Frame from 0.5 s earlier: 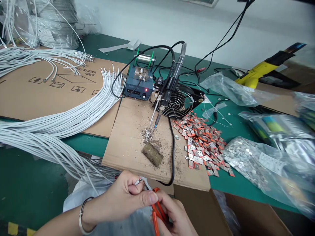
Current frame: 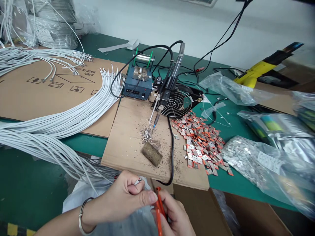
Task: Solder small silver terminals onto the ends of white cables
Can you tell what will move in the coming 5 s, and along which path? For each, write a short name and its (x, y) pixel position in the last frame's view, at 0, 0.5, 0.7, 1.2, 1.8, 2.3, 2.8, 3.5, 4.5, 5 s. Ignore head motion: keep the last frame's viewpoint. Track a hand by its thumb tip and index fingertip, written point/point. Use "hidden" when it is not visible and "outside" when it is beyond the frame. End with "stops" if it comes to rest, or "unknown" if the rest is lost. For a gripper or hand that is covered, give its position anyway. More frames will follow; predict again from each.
white cable: (137, 182) (144, 186) (142, 183) (150, 186) (153, 183) (125, 175) (112, 165) (120, 153) (123, 150) (123, 150)
left hand: (160, 194)/(128, 191) (145, 178)/(145, 199) (147, 181)/(144, 192) (161, 193)/(146, 192) (162, 189)/(146, 191) (127, 173)/(127, 182) (137, 143)/(133, 144) (150, 133)/(148, 137) stops

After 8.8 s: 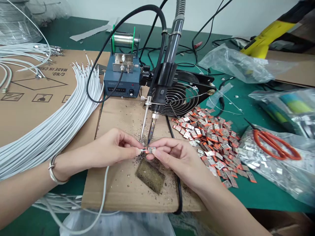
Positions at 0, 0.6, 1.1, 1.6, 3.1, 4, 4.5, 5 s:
white cable: (104, 191) (104, 193) (104, 193) (104, 194) (103, 200) stops
left hand: (143, 151)/(145, 155) (144, 152)/(146, 157) (144, 151)/(145, 158) (143, 152)/(144, 157) (143, 153)/(137, 157) stops

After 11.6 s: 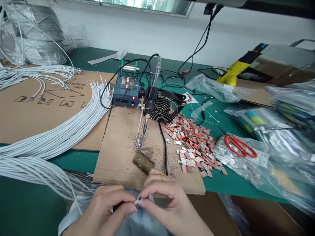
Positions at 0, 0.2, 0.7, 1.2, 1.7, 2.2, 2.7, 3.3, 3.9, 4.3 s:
white cable: (136, 202) (136, 201) (137, 198) (134, 206) (137, 208) (138, 197) (140, 198) (138, 202) (137, 195) (139, 194)
left hand: (137, 203)/(138, 211) (139, 205)/(136, 216) (138, 201)/(129, 208) (137, 198)/(133, 218) (139, 201)/(133, 220) (139, 196)/(132, 205) (144, 202)/(135, 215) (141, 204)/(135, 216) (143, 196)/(134, 206) (144, 196)/(135, 207)
right hand: (137, 196)/(137, 202) (138, 198)/(144, 208) (140, 195)/(144, 205) (146, 199)/(148, 202) (138, 208)/(144, 215) (146, 188)/(146, 187) (142, 192)/(152, 206) (138, 199)/(141, 204) (149, 183)/(152, 190) (141, 191)/(142, 196)

